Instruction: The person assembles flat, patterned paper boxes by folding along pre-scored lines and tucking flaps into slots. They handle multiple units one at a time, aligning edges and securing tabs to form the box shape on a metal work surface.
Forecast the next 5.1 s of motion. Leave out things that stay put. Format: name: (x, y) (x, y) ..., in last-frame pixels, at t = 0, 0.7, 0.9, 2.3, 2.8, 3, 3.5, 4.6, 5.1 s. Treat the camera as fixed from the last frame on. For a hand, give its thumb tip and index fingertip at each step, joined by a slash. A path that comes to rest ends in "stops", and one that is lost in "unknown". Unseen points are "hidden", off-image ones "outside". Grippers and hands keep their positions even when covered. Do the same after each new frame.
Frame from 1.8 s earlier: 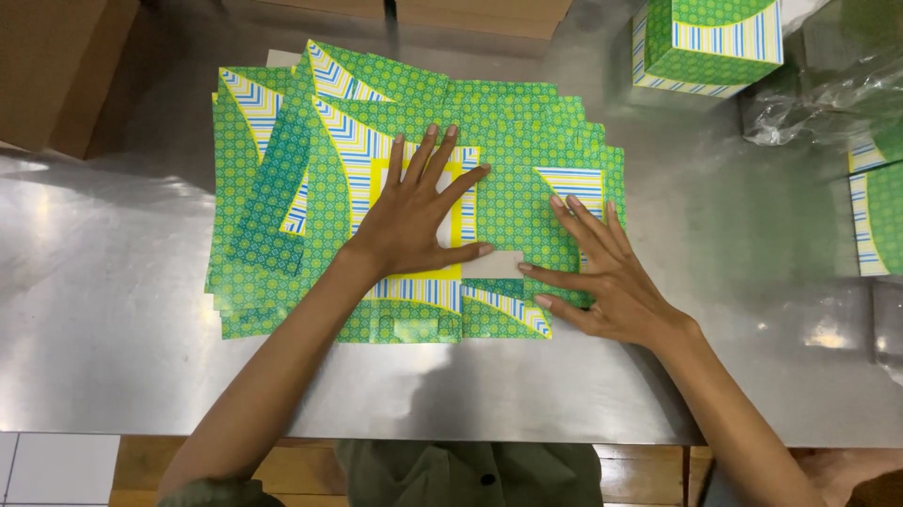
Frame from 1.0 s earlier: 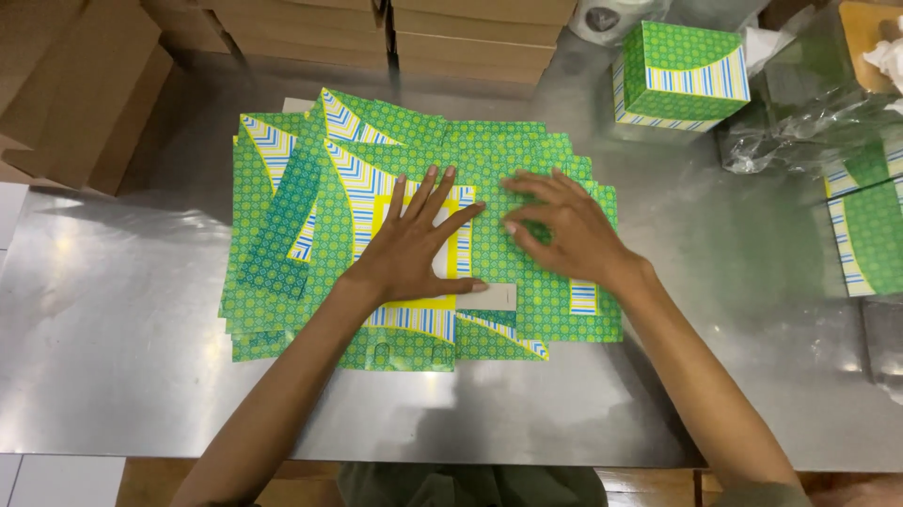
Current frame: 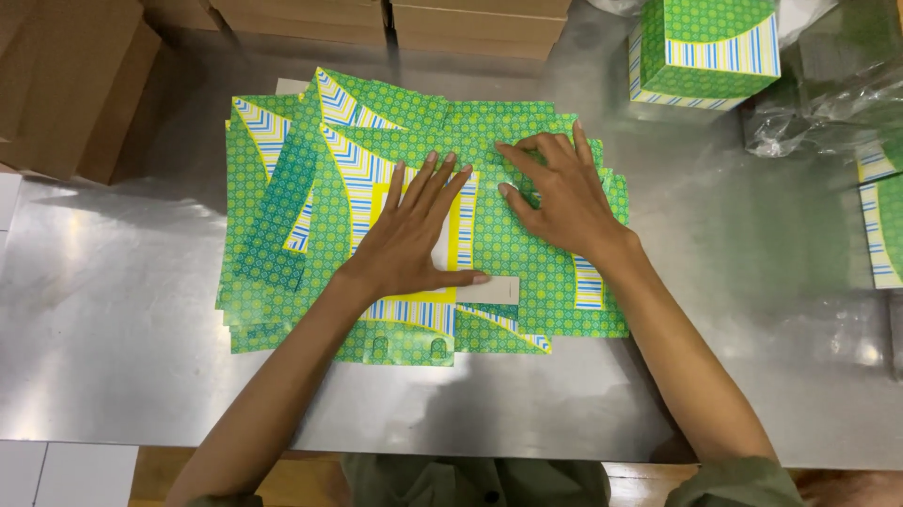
left hand: (489, 283)/(473, 168) (487, 282)/(486, 198) (487, 280)/(487, 210) (479, 285)/(483, 210) (478, 285)/(488, 207) (476, 284)/(487, 207) (475, 284)/(486, 209) (479, 285)/(489, 220) (478, 285)/(489, 219)
right hand: (504, 187)/(499, 148) (503, 203)/(499, 200) (524, 185)/(527, 153) (459, 191)/(504, 113) (508, 203)/(514, 119) (507, 201)/(519, 115) (465, 192)/(512, 112) (472, 198)/(517, 111) (517, 205)/(520, 116)

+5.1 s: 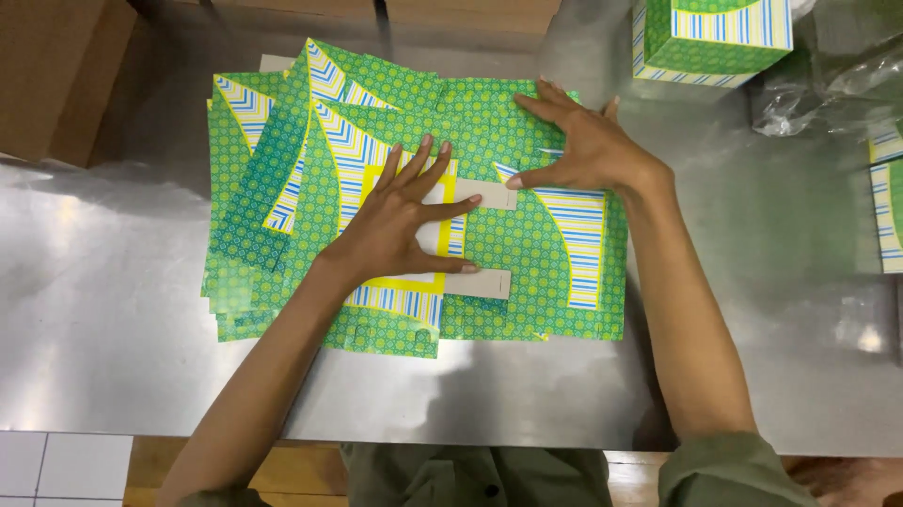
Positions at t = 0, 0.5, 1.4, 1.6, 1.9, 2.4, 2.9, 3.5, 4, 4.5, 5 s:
green patterned flat paper box blank: (453, 234) (453, 234) (533, 123) (446, 179) (441, 207) (440, 209) (437, 202) (436, 205) (479, 184) (497, 187) (510, 191)
left hand: (470, 272)/(481, 203) (463, 198)/(470, 161) (552, 172)/(554, 183) (504, 222)/(496, 234) (447, 269)/(437, 274) (451, 277)/(451, 278) (456, 254)/(448, 258) (450, 252)/(455, 251) (452, 311)/(457, 250) (419, 295)/(429, 273) (443, 256)/(450, 250)
right hand: (510, 189)/(514, 94) (517, 274)/(503, 230) (518, 205)/(519, 137) (504, 245)/(502, 181) (484, 348)/(481, 284) (522, 279)/(512, 282) (475, 174)/(474, 133) (478, 167)/(480, 152) (537, 133)/(526, 114) (511, 244)/(503, 195) (529, 264)/(517, 215)

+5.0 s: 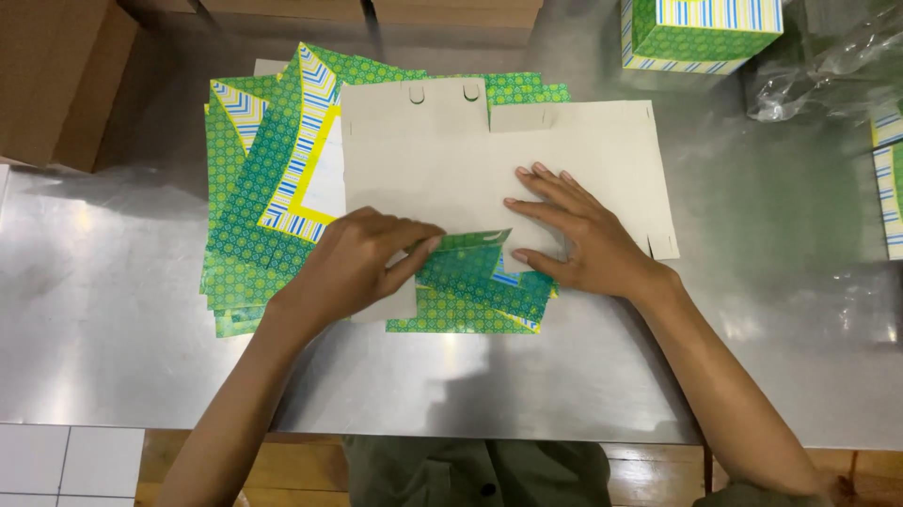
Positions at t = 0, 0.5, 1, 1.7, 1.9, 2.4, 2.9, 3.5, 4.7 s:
green patterned flat paper box blank: (497, 180) (495, 183) (488, 186) (494, 186) (493, 183) (487, 186) (491, 190) (493, 190) (489, 204)
left hand: (430, 245)/(438, 239) (431, 203)/(437, 175) (430, 204)/(437, 170) (433, 205)/(438, 171) (433, 203)/(439, 170) (431, 202)/(435, 172) (429, 204)/(442, 180) (434, 267)/(452, 242) (440, 285)/(391, 130)
right hand: (518, 253)/(505, 205) (502, 259)/(485, 245) (435, 269)/(407, 254) (509, 262)/(491, 247) (499, 267)/(481, 249) (440, 279)/(408, 251) (511, 246)/(493, 239) (511, 158)/(507, 138) (467, 127)/(479, 149)

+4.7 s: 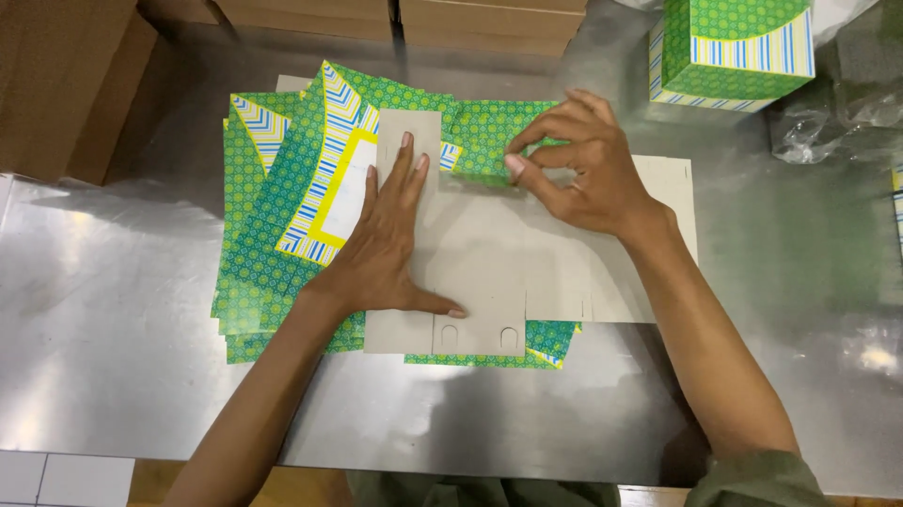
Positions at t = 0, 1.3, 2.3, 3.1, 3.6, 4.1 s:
left hand: (467, 318)/(428, 160) (467, 322)/(476, 226) (470, 320)/(480, 226) (469, 317)/(476, 223) (480, 367)/(494, 251) (458, 274)/(466, 228)
right hand: (507, 161)/(516, 183) (446, 178)/(483, 180) (515, 177)/(552, 178) (456, 182)/(493, 151) (525, 181)/(545, 119) (525, 178)/(548, 118)

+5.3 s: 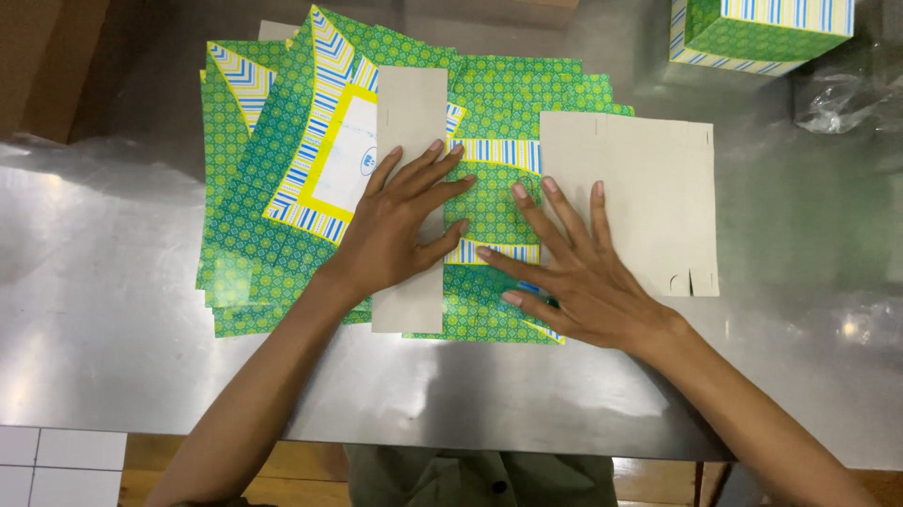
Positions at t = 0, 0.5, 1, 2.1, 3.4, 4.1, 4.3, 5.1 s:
green patterned flat paper box blank: (540, 203) (544, 202) (540, 215) (552, 219) (566, 204) (552, 206) stops
left hand: (468, 225)/(474, 182) (469, 226)/(479, 185) (470, 232)/(482, 191) (493, 108)/(479, 121) (486, 280)/(479, 277) (497, 239)/(495, 164) stops
right hand: (505, 296)/(475, 251) (586, 254)/(555, 221) (519, 183)/(485, 153) (542, 285)/(534, 275) (545, 325)/(560, 322) (541, 265)/(553, 131) (521, 266)/(529, 127) (501, 270)/(511, 122)

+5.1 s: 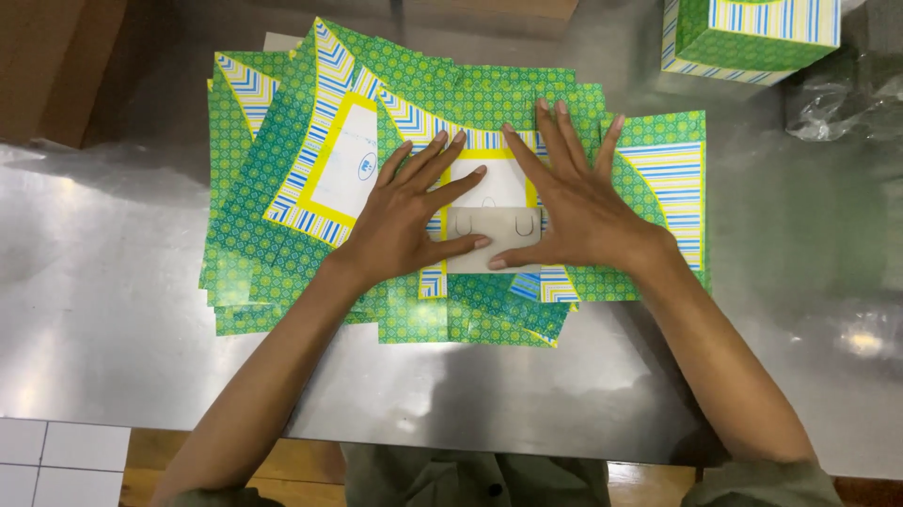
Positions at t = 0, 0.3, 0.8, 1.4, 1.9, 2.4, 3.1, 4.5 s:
green patterned flat paper box blank: (540, 208) (538, 208) (539, 214) (537, 215) (538, 215) (537, 216) (536, 236) (534, 242)
left hand: (485, 242)/(487, 173) (484, 244)/(486, 171) (483, 244)/(486, 175) (483, 244)/(483, 178) (482, 243)/(484, 178) (482, 245)/(483, 180) (478, 266)/(452, 133) (477, 264)/(469, 211)
right hand: (494, 272)/(505, 129) (526, 272)/(532, 127) (454, 270)/(487, 143) (502, 268)/(495, 160) (479, 269)/(487, 159) (489, 266)/(490, 164) (523, 152)/(523, 104) (481, 179)/(514, 79)

